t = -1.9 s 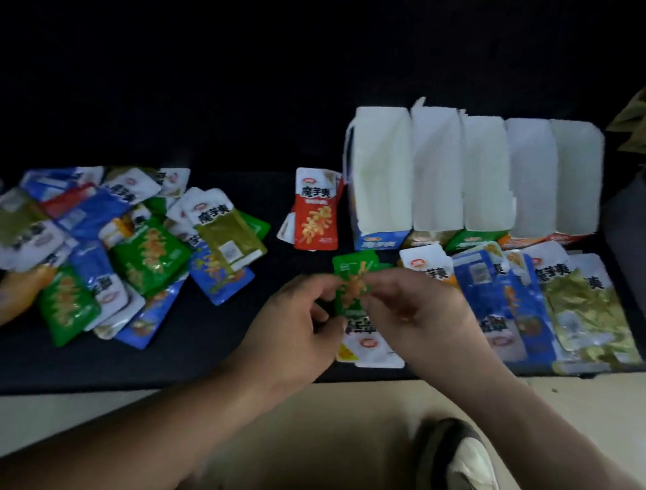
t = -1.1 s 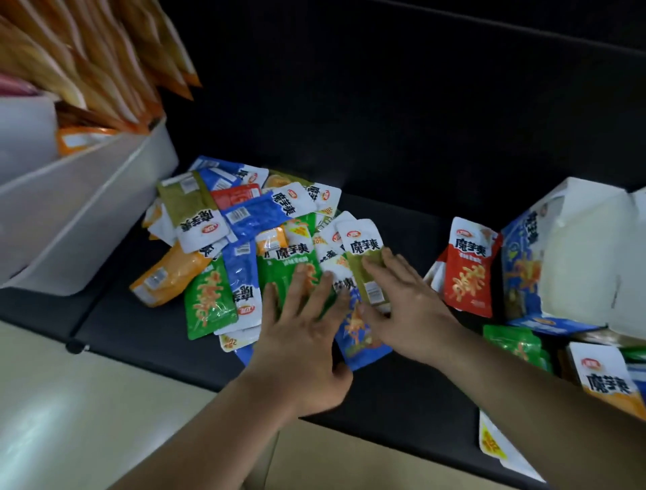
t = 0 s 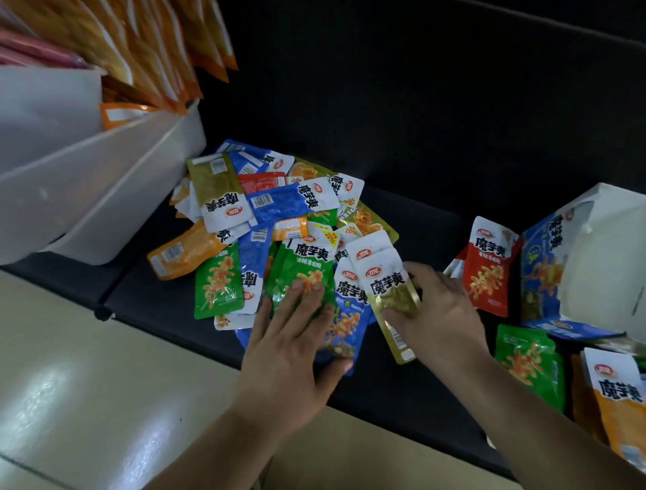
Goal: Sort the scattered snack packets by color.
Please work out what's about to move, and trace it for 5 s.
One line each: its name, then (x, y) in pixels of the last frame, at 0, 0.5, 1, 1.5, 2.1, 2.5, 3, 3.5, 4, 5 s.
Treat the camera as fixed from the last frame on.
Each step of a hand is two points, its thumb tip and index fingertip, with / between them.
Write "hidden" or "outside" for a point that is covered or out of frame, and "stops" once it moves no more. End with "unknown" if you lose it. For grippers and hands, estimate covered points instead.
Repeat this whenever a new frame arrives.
gold snack packet: (392, 301) (447, 329) outside outside outside outside outside outside outside outside
green snack packet: (369, 253) (395, 310) (460, 394) (529, 392) (530, 408) (528, 386) stops
bunch of blue snack packets: (346, 315) (346, 315) (346, 315) (346, 315) (346, 315) (346, 315) (346, 315) (346, 315) (346, 315) (350, 300)
left hand: (348, 358)/(330, 309) (396, 329)/(378, 291) (454, 401)/(470, 377) (528, 398)/(529, 373) (530, 429)/(540, 418) outside outside outside (503, 409)/(520, 379) (317, 331)/(297, 274)
right hand: (382, 312)/(401, 268) (429, 329)/(431, 310) (641, 479)/(626, 445) outside outside outside outside outside (554, 409)/(556, 397) (332, 309)/(364, 259)

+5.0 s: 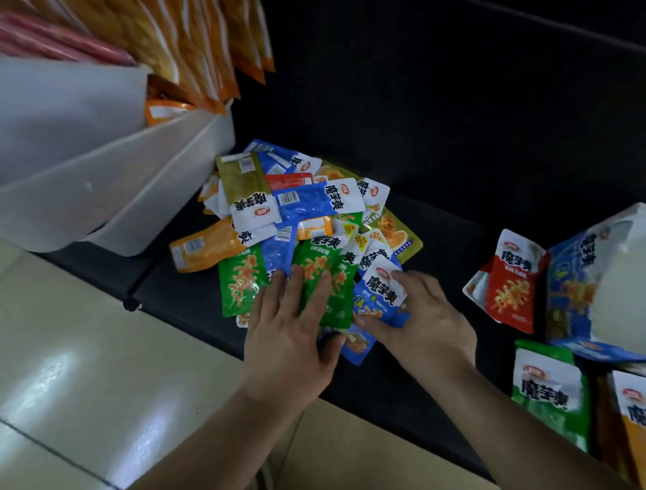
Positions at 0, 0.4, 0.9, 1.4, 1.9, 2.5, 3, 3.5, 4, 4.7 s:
bunch of green snack packets: (325, 271) (327, 268) (341, 270) (370, 280) (418, 306) (436, 323) (466, 362) (511, 429) (581, 423) (539, 416)
bunch of blue snack packets: (373, 306) (398, 298) (392, 294) (413, 290) hidden hidden (415, 288) stops
left hand: (339, 335)/(322, 277) (342, 325)/(325, 292) (329, 328)/(333, 309) (355, 323)/(362, 303) (386, 347)/(392, 336) (416, 333)/(403, 316) (366, 317)/(351, 298) (495, 411)/(495, 431) (570, 426)/(564, 394) (532, 417)/(515, 383)
right hand: (356, 315)/(389, 266) (386, 307)/(443, 263) (380, 302)/(419, 248) (419, 291)/(422, 280) (428, 305)/(423, 292) (442, 337)/(438, 313) (463, 370)/(473, 353) (520, 464)/(557, 443) (575, 454)/(615, 395) (570, 449)/(568, 434)

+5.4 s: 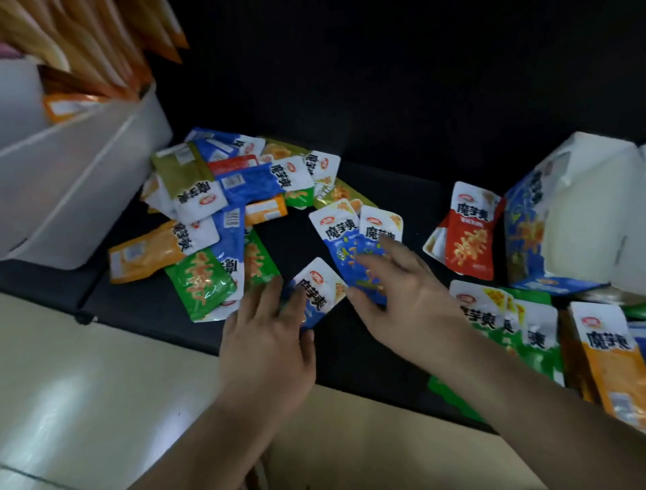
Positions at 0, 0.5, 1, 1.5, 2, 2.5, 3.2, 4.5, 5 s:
bunch of blue snack packets: (373, 253) (363, 288) (346, 305) (418, 319) (601, 400) outside outside stops
orange snack packet: (159, 248) (159, 248) (159, 248) (159, 248) hidden hidden hidden (181, 263) (246, 282)
blue snack packet: (262, 181) (262, 181) (262, 181) (262, 181) (262, 181) (262, 181) (262, 181) (280, 216) (303, 232)
left hand: (307, 338)/(296, 294) (298, 317)/(283, 295) (344, 310)/(350, 291) (411, 332)/(427, 290) (606, 411)/(630, 362) outside (567, 370)/(586, 338) (250, 297)/(229, 240) (221, 232)/(207, 185)
right hand: (351, 289)/(356, 252) (353, 311)/(346, 283) (365, 312)/(356, 284) (432, 325)/(444, 256) outside outside outside (263, 230)/(267, 192) (265, 244)/(284, 204)

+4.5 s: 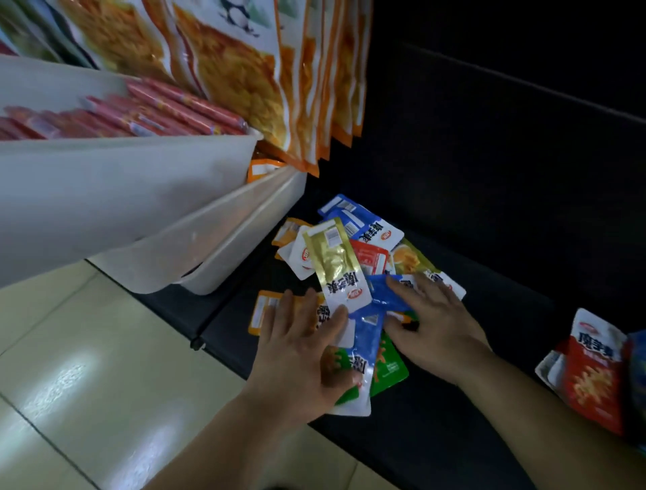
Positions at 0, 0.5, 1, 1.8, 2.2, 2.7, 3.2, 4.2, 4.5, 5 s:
gold snack packet: (338, 266) (338, 266) (338, 266) (419, 311) (546, 410) (614, 467) (645, 452) outside outside outside
gold snack packet: (453, 298) (453, 298) (453, 298) (453, 298) (453, 298) (453, 298) (449, 363) (523, 386) (526, 403) (525, 404)
gold snack packet: (419, 267) (419, 267) (419, 267) (419, 267) (419, 267) (419, 267) (419, 267) (419, 267) (419, 267) (479, 296)
orange snack packet: (293, 315) (350, 353) (350, 353) (377, 367) (386, 369) (387, 382) stops
blue snack packet: (389, 293) (412, 317) (436, 321) (423, 309) (417, 304) (417, 304) (417, 304) (417, 304) (418, 299) (424, 303)
left hand: (360, 375)/(344, 307) (351, 305)/(342, 254) (344, 310)/(360, 262) (367, 409)/(360, 370) (390, 406)/(357, 346) outside/(522, 466) (496, 440)/(470, 387) (560, 405)/(571, 432) (502, 374)/(490, 327) (495, 401)/(483, 336)
right hand: (383, 309)/(389, 271) (390, 328)/(405, 287) (432, 359)/(442, 297) (415, 323)/(426, 313) (498, 358)/(501, 351) (543, 386)/(505, 395) (566, 406)/(571, 402) (576, 405)/(572, 398) (617, 403)/outside (615, 408)/(638, 386)

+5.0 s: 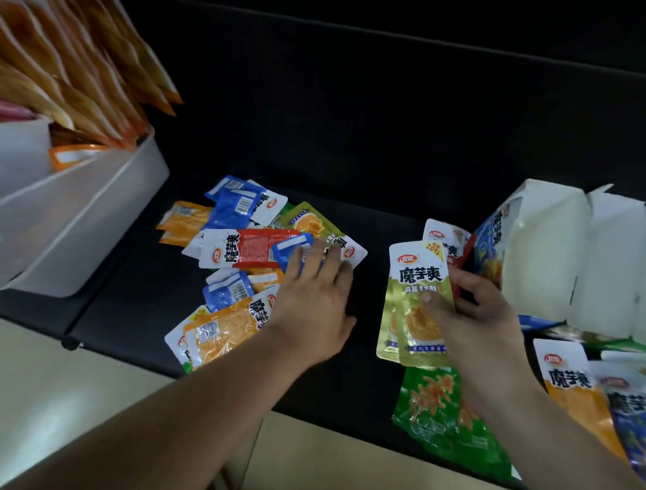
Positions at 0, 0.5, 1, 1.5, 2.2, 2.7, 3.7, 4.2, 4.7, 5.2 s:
gold snack packet: (421, 303) (425, 299) (492, 307) (501, 368) outside outside outside stops
gold snack packet: (392, 313) (399, 315) (456, 323) (500, 373) outside outside hidden hidden hidden hidden
gold snack packet: (318, 228) (357, 297) (369, 301) (445, 356) (609, 453) outside hidden hidden hidden hidden
orange snack packet: (230, 328) (230, 328) (230, 328) (230, 328) (230, 328) (230, 328) (230, 328) (232, 323) (284, 342) (316, 328)
blue snack packet: (296, 251) (302, 265) (304, 281) (304, 281) (304, 281) (304, 281) (304, 281) (304, 264) (329, 297) (330, 290)
left hand: (353, 317)/(341, 265) (359, 321)/(341, 306) (361, 304)/(355, 321) (481, 368)/(506, 382) (637, 459)/outside outside (400, 400)/(404, 372) (262, 395)/(258, 337) (251, 359)/(241, 320) (226, 358)/(242, 308)
right hand: (424, 291)/(444, 269) (427, 290)/(447, 265) (496, 303)/(515, 279) (515, 361)/(519, 337) outside outside (452, 383)/(445, 374) (271, 311)/(275, 264) (295, 324)/(310, 296) (303, 309)/(310, 274)

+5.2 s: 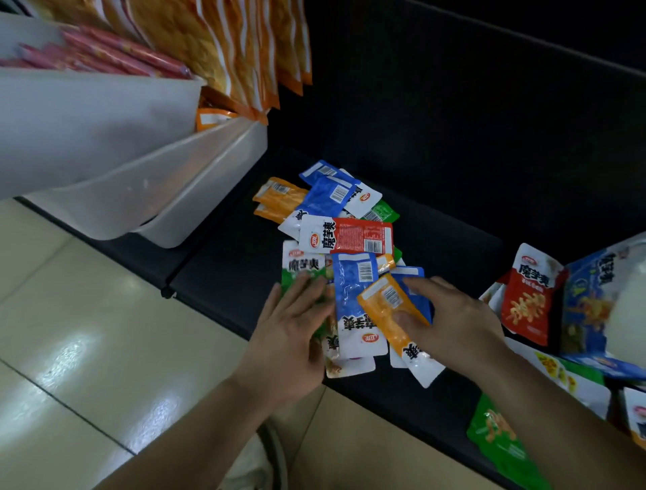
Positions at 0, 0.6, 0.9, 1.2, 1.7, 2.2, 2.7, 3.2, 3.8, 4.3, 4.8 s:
orange snack packet: (400, 328) (423, 314) (429, 298) (444, 302) (448, 310) (453, 306) stops
blue snack packet: (412, 293) (405, 320) (405, 320) (414, 320) (413, 309) (419, 351) (404, 351) (529, 431) outside outside outside
blue snack packet: (358, 305) (357, 296) (372, 304) (412, 327) (427, 313) (431, 345) (420, 349) (593, 451) outside outside outside
left hand: (317, 339)/(332, 294) (349, 321)/(339, 273) (361, 315)/(358, 272) (402, 330)/(402, 326) (423, 325)/(422, 298) (413, 349)/(407, 283) (394, 341)/(377, 300) (525, 423)/(565, 409) outside outside outside
right hand: (394, 308)/(401, 275) (442, 301)/(440, 283) (429, 322)/(429, 304) (427, 320)/(427, 299) (447, 354)/(446, 304) (430, 330)/(431, 294) (430, 351)/(429, 297) (573, 451)/(594, 380) outside outside outside

